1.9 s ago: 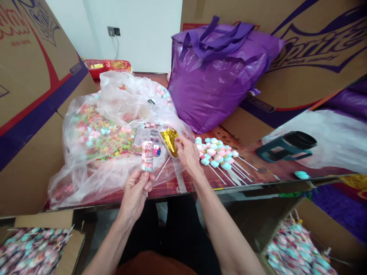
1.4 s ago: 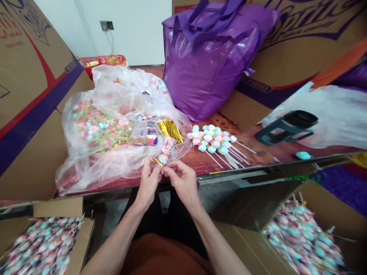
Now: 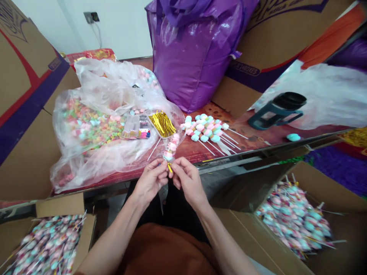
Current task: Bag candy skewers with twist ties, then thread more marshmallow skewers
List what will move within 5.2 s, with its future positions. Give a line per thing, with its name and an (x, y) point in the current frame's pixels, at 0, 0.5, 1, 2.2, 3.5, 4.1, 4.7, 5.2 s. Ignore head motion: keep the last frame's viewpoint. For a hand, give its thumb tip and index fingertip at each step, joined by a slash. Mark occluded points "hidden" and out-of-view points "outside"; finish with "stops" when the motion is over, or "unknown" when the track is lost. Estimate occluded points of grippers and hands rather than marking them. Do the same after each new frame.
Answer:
bagged marshmallow skewer: (171, 149) (178, 145) (184, 165) hidden hidden hidden hidden hidden
gold twist tie: (170, 167) (173, 162) (184, 169) hidden hidden hidden hidden hidden
clear printed candy bag: hidden hidden hidden (140, 129) (172, 169) (165, 152) (158, 147) (161, 150)
pastel marshmallow skewer: hidden hidden hidden hidden hidden hidden (187, 149) (182, 165)
left hand: (171, 162)/(166, 165) (175, 161)/(172, 165) (184, 167)/(181, 181) (145, 127)/(145, 126) (175, 163)/(170, 167) (157, 142)/(154, 150) (152, 136)/(152, 146) (156, 139)/(157, 144)
right hand: (173, 164)/(173, 169) (178, 165)/(172, 168) (191, 170)/(185, 174) (212, 187)/(208, 187) (183, 166)/(183, 177) (189, 127)/(188, 136) (198, 177)/(193, 177) (205, 197)/(199, 192)

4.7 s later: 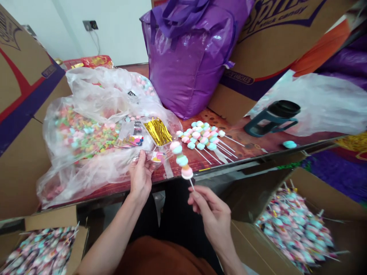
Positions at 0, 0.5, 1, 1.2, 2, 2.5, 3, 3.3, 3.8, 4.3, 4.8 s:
clear printed candy bag: (151, 157) (154, 161) (153, 166) (152, 167) (159, 167) (159, 165) (158, 161) (163, 164) (163, 167) (163, 167) (150, 157)
pastel marshmallow skewer: (182, 160) (177, 175) (172, 180) (169, 180) (169, 178) (167, 177) (162, 174) (165, 168) (164, 169) (163, 167) (150, 159)
left hand: (145, 147)/(145, 156) (149, 151)/(150, 154) (148, 152)/(151, 156) (146, 154)/(149, 160) (158, 159)/(158, 159) (162, 159)/(163, 164) (162, 158)/(163, 164) (168, 164)/(172, 172) (169, 164)/(169, 169) (167, 167)/(173, 173) (160, 175)/(166, 175)
right hand: (192, 190)/(188, 189) (201, 212)/(194, 205) (197, 207)/(191, 205) (194, 208)/(188, 206) (191, 206)/(185, 208) (186, 206)/(181, 213) (178, 203)/(173, 211) (175, 196)/(171, 204) (174, 192)/(170, 201) (169, 194)/(166, 204) (160, 181)/(157, 193)

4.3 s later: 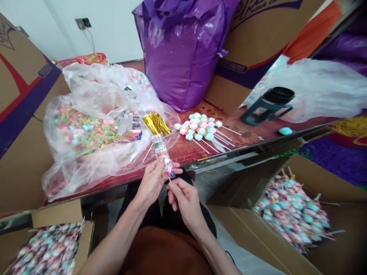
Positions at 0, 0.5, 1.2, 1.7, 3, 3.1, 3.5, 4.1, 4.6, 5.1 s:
clear printed candy bag: (163, 157) (150, 148) (135, 138) (137, 131) (175, 142) (178, 143) (185, 153) (179, 153) (180, 151) (190, 173)
pastel marshmallow skewer: (163, 157) (150, 149) (136, 139) (137, 133) (175, 143) (177, 145) (185, 155) (178, 154) (180, 153) (189, 176)
gold twist tie: hidden hidden hidden (164, 125) (161, 152) (168, 158) (179, 172) (181, 174) (178, 171) (190, 181)
left hand: (167, 155)/(173, 162) (160, 163)/(166, 163) (134, 149)/(137, 157) (139, 145)/(137, 146) (171, 152)/(167, 158) (174, 155)/(169, 160) (182, 168)/(178, 172) (180, 170)/(175, 172) (181, 170)/(179, 171) (183, 173)/(191, 192)
right hand: (170, 182)/(168, 192) (160, 169)/(158, 181) (163, 130)/(162, 132) (167, 127)/(162, 127) (172, 158)/(171, 162) (175, 159)/(173, 164) (179, 170)/(181, 174) (186, 171)/(184, 175) (184, 174)/(177, 174) (196, 182)/(192, 186)

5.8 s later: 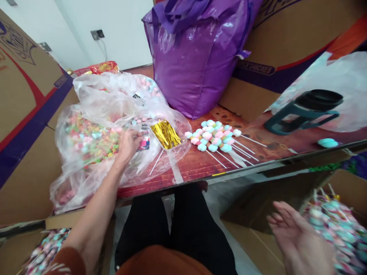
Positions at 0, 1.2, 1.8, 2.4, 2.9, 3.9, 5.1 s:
clear printed candy bag: (141, 142) (179, 184) (162, 167) (159, 168) (156, 170) (169, 175) (170, 175)
pastel marshmallow skewer: hidden hidden hidden (193, 185) (187, 190) (176, 184) (170, 175)
left hand: (141, 136)/(142, 137) (173, 178)/(170, 182) (150, 155)/(149, 164) (147, 157)/(149, 166) (143, 162)/(146, 164) (167, 169)/(166, 168) (178, 179)/(178, 176)
right hand: (283, 204)/(278, 202) (193, 183)/(189, 199) (213, 152)/(208, 154) (222, 212)/(214, 210) (219, 217)/(213, 217) (194, 203)/(189, 206) (180, 203)/(180, 211)

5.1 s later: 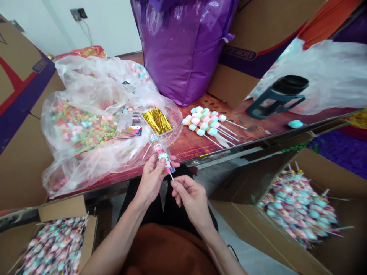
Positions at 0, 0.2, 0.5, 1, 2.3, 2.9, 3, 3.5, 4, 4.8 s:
clear printed candy bag: (162, 155) (155, 147) (149, 144) (137, 138) (150, 139) (171, 143) (172, 144) (177, 147) (168, 143) (191, 171)
pastel marshmallow skewer: (162, 156) (155, 147) (150, 145) (137, 140) (150, 141) (170, 144) (171, 146) (176, 149) (168, 145) (192, 170)
gold twist tie: hidden hidden hidden hidden (160, 151) (164, 160) (165, 162) (168, 166) (171, 164) (204, 170)
left hand: (169, 158)/(169, 157) (167, 159)/(171, 163) (160, 160)/(165, 157) (139, 151)/(142, 157) (149, 153)/(145, 155) (164, 156)/(162, 162) (166, 159)/(163, 163) (170, 161)/(171, 164) (170, 162)/(166, 163) (178, 160)/(190, 181)
right hand: (171, 179)/(172, 186) (168, 174)/(168, 178) (161, 158)/(162, 169) (174, 125)/(171, 127) (166, 147)/(165, 152) (166, 160)/(169, 164) (168, 161)/(171, 165) (171, 164)/(176, 171) (176, 164)/(174, 164) (197, 169)/(193, 174)

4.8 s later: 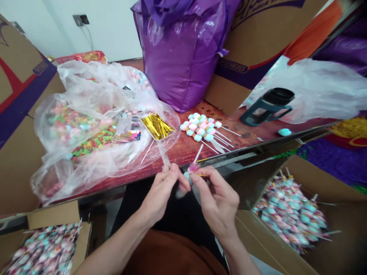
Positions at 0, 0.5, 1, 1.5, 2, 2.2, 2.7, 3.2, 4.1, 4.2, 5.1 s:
clear printed candy bag: (188, 176) (202, 164) hidden hidden hidden hidden hidden hidden hidden hidden hidden
pastel marshmallow skewer: (189, 175) (202, 165) hidden hidden hidden hidden hidden hidden hidden hidden hidden
gold twist tie: (200, 175) (207, 183) hidden hidden hidden hidden hidden hidden hidden hidden hidden
clear printed candy bag: hidden hidden (132, 134) (167, 160) (173, 169) (171, 170) (170, 158) (164, 153) (166, 157) (167, 157) (165, 161)
pastel marshmallow skewer: hidden hidden hidden hidden hidden hidden hidden hidden (183, 165) (180, 164) (167, 162)
left hand: (176, 165)/(187, 186) (179, 163)/(177, 169) (130, 128)/(132, 129) (166, 163)/(162, 161) (172, 165)/(165, 171) (169, 163)/(165, 173) (163, 151)/(158, 158) (152, 147)/(152, 151) (158, 150)/(155, 151) (158, 149)/(156, 151) (170, 158)/(170, 159)
right hand: (194, 175)/(190, 179) (209, 185)/(207, 187) unknown

